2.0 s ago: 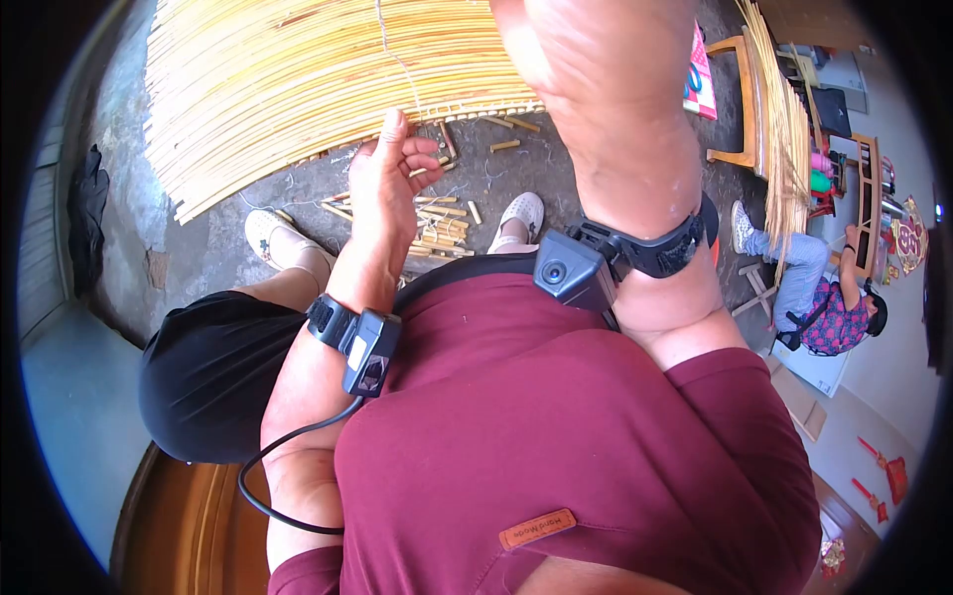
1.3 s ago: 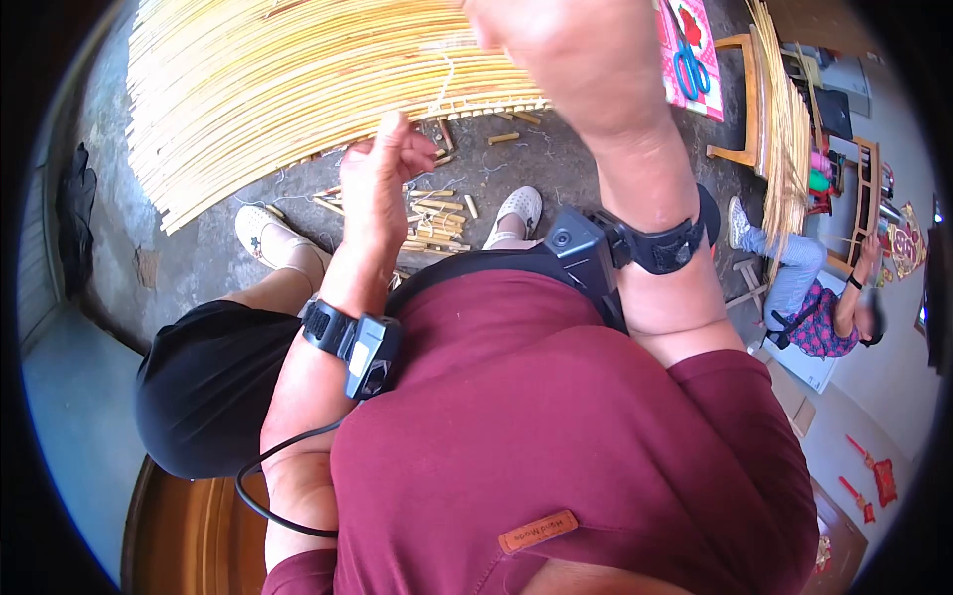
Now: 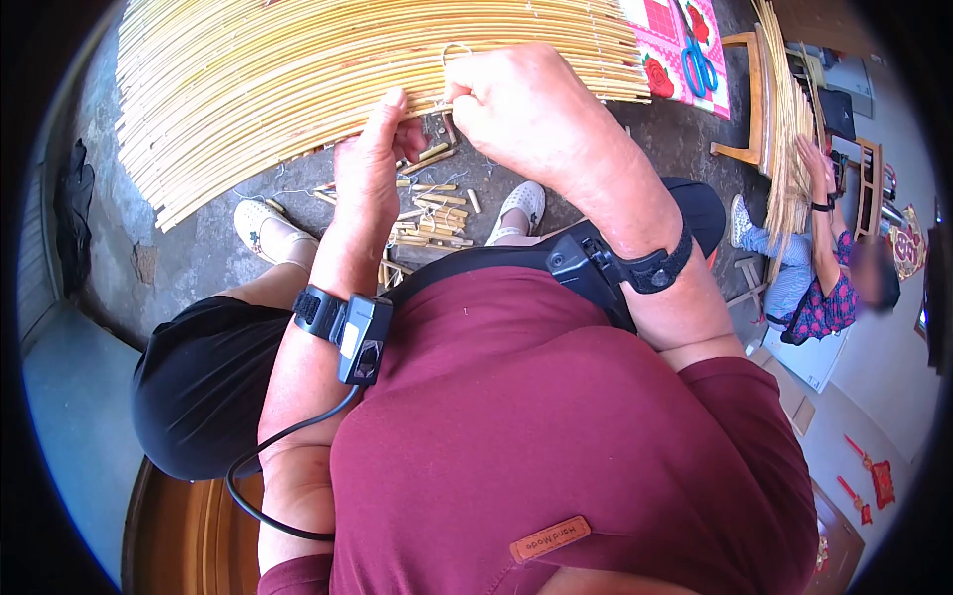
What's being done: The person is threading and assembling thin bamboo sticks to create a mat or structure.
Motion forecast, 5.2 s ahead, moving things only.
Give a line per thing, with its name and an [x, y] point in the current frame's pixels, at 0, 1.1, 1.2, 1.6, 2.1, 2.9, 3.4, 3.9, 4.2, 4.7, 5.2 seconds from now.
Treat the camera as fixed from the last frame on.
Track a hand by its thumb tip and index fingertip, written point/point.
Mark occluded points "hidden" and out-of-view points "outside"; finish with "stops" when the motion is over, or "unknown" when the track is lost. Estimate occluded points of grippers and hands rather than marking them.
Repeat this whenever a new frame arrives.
bamboo stick mat: [350, 52] [318, 48] [323, 48] [316, 51] [338, 37] [369, 32] [384, 34] [384, 39] [381, 38] [378, 35] [381, 46]
needle with white thread: [451, 57] hidden hidden hidden hidden [459, 82] [444, 84] hidden hidden hidden hidden
left hand: [398, 93]/[409, 102] [395, 93]/[414, 116] [396, 93]/[417, 119] [396, 92]/[417, 123] [387, 91]/[409, 111] [391, 93]/[423, 120] [395, 92]/[417, 106] [392, 93]/[419, 118] [399, 94]/[411, 134] [396, 90]/[430, 114] [395, 95]/[422, 118]
right hand: [462, 98]/[465, 97] [415, 113]/[423, 108] [421, 105]/[432, 101] [415, 128]/[424, 118] [400, 124]/[405, 85] [439, 97]/[399, 115] [409, 87]/[387, 107] [448, 91]/[441, 78] [433, 98]/[418, 117] [419, 85]/[413, 107] [408, 102]/[403, 101]

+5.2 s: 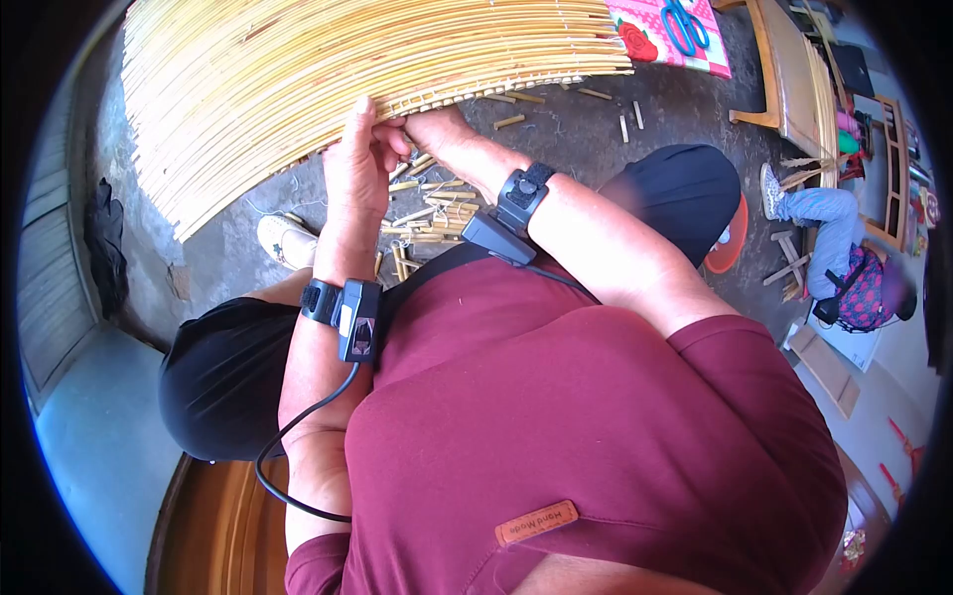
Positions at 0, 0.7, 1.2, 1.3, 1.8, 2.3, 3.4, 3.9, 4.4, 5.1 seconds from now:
bamboo stick mat: [343, 59] [343, 53] [363, 47] [363, 47] [351, 51] [346, 51] hidden hidden hidden hidden
needle with white thread: hidden hidden [430, 118] [426, 118] [428, 130] [422, 119] [505, 60] hidden hidden hidden
left hand: [361, 100]/[393, 116] [393, 96]/[409, 110] [370, 152]/[357, 124] [368, 140]/[339, 86] [370, 127]/[347, 74] [369, 124]/[348, 71] [206, 28]/outside unknown
right hand: [382, 104]/[380, 105] [401, 103]/[399, 126] [426, 114]/[466, 136] [422, 120]/[459, 137] [432, 144]/[440, 161] [442, 135]/[414, 120] [573, 127]/[572, 133] [848, 163]/[848, 163] unknown

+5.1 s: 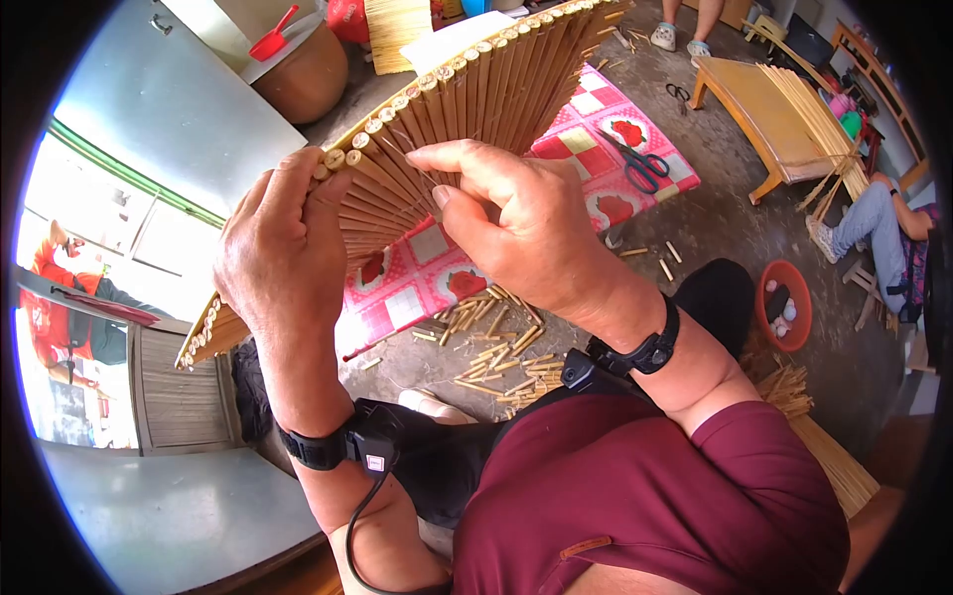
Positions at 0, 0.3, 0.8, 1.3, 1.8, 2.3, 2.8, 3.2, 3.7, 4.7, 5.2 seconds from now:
bamboo stick mat: [432, 126] [436, 130] [452, 236] [452, 252] [439, 246] [444, 236] [443, 264] [459, 306] [435, 322] [427, 324] [380, 278]
needle with white thread: [424, 176] [426, 181] [517, 306] [504, 324] [499, 318] [480, 310] [507, 360] [514, 371] [503, 383] [494, 381] [431, 352]
left hand: [337, 179]/[313, 158] [342, 183]/[319, 166] [451, 326]/[461, 285] [437, 331]/[447, 297] [432, 328]/[433, 290] [446, 299]/[410, 288] [434, 339]/[407, 337] [470, 374]/[441, 365] [467, 382]/[440, 370] [463, 387]/[434, 373] [370, 325]/[339, 307]
right hand: [451, 193]/[431, 163] [449, 194]/[433, 168] [525, 305]/[508, 291] [515, 326]/[492, 309] [511, 329]/[485, 305] [491, 320]/[474, 297] [541, 362]/[518, 354] [549, 362]/[509, 358] [527, 377]/[513, 372] [516, 367]/[495, 365] [454, 359]/[394, 334]

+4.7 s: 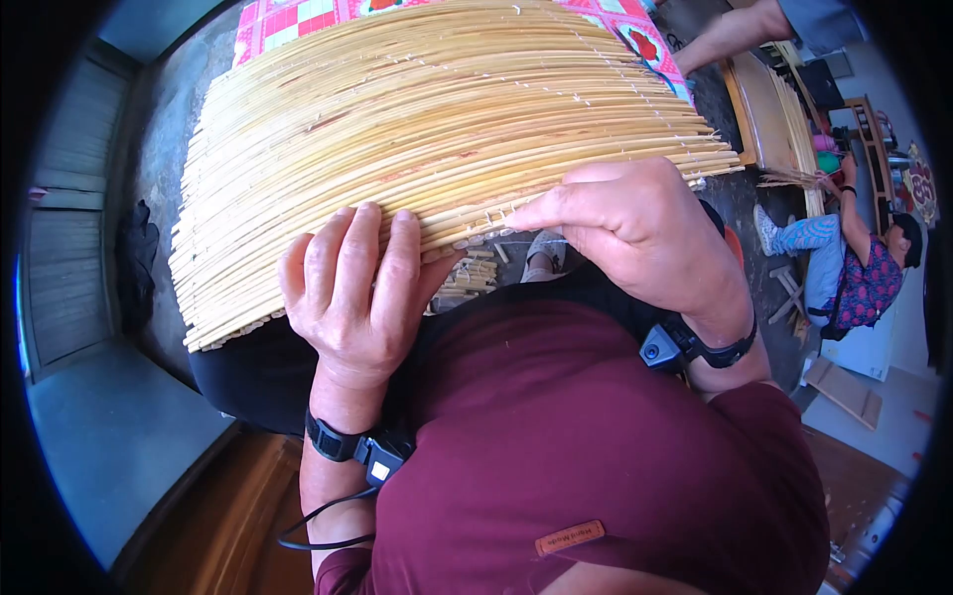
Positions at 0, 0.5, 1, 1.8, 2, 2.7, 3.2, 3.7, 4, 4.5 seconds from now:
bamboo stick mat: [417, 126] outside hidden hidden hidden hidden outside outside outside [394, 66]
needle with white thread: [518, 241] [597, 95] outside outside outside outside outside outside outside [481, 121]
left hand: [437, 250]/[407, 213] [372, 37]/outside unknown
right hand: [561, 225]/[526, 215] [598, 146]/outside unknown

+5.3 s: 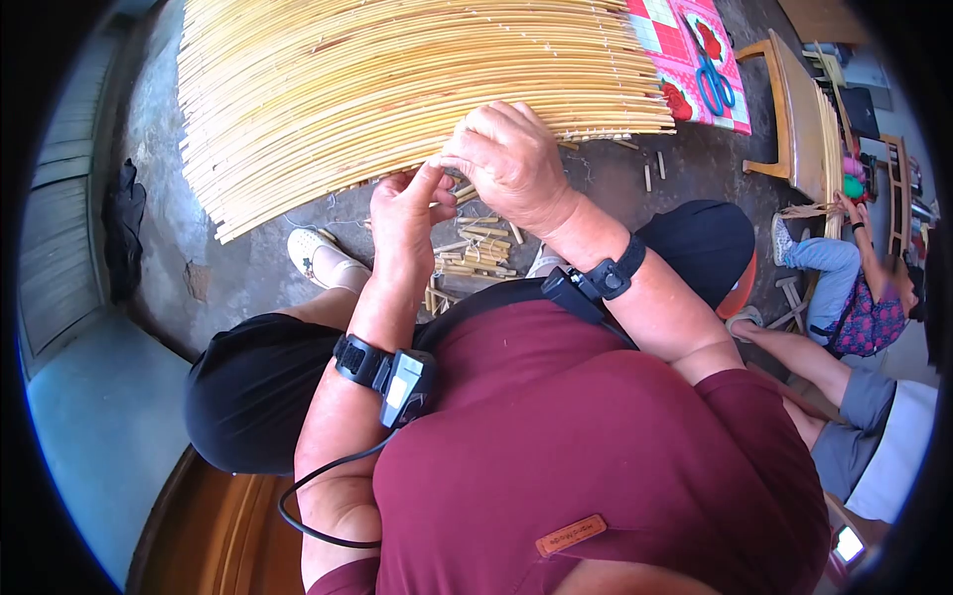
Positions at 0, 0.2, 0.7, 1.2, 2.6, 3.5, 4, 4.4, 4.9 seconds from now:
bamboo stick mat: [402, 77] [397, 80] [354, 91] [382, 84] [381, 90] [371, 90] [373, 90] [370, 84] [386, 86]
needle with white thread: [436, 158] [431, 155] [407, 144] [457, 98] [468, 174] [466, 176] [467, 163] [468, 156] [469, 148]
left hand: [437, 157]/[437, 162] [440, 156]/[440, 158] [445, 146]/[446, 152] [439, 166]/[446, 162] [404, 142]/[420, 148] [411, 141]/[425, 155] [411, 141]/[427, 155] [404, 136]/[423, 152] [375, 148]/[389, 148]
right hand: [457, 161]/[457, 160] [446, 174]/[446, 171] [374, 104]/[385, 136] [528, 12]/[522, 15] [483, 141]/[481, 140] [462, 130]/[462, 130] [433, 158]/[443, 151] [426, 169]/[421, 133] [469, 186]/[469, 204]

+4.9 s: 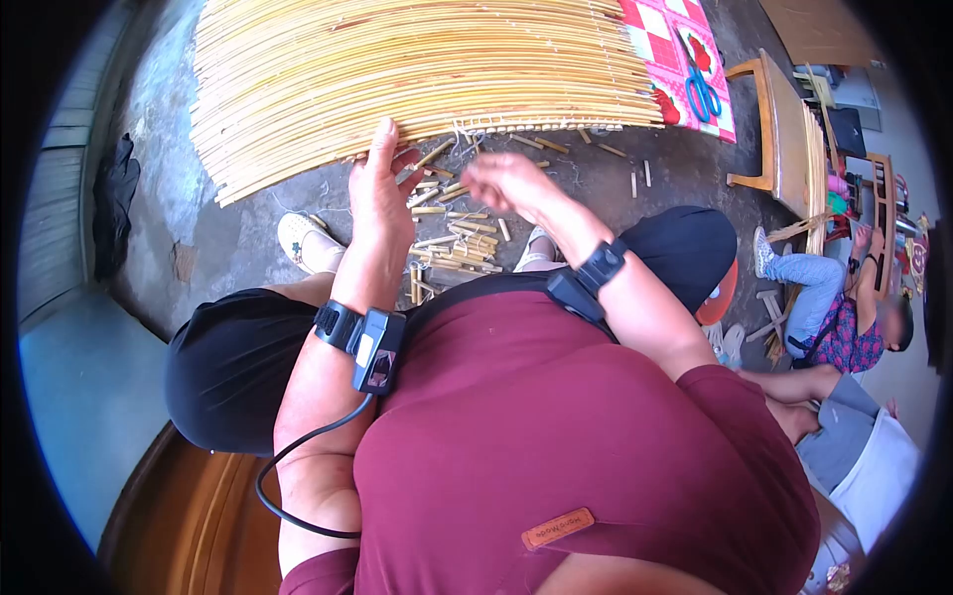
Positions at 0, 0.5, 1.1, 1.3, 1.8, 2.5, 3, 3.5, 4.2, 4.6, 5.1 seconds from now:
bamboo stick mat: [402, 67] [426, 59] [433, 64] [438, 61] [453, 51] [440, 36] [414, 40] [436, 33] [447, 18] outside hidden
needle with white thread: [469, 137] [459, 152] [441, 180] [450, 178] [450, 172] [496, 168] [500, 136] [470, 197] [584, 204] [899, 326] hidden
left hand: [384, 124]/[394, 129] [388, 123]/[382, 121] [409, 135]/[400, 117] [450, 158]/[448, 133] [450, 128]/[453, 143] [367, 119]/[391, 114] [360, 128]/[395, 126] [443, 210]/[429, 214] [401, 134]/[413, 88] unknown
right hand: [467, 172]/[465, 191] [439, 123]/[429, 139] [448, 185]/[456, 193] [454, 183]/[461, 189] [458, 180]/[464, 192] [516, 161]/[512, 172] [507, 148]/[508, 117] [494, 188]/[491, 186] [584, 302]/[595, 288] [803, 405]/[821, 392] unknown

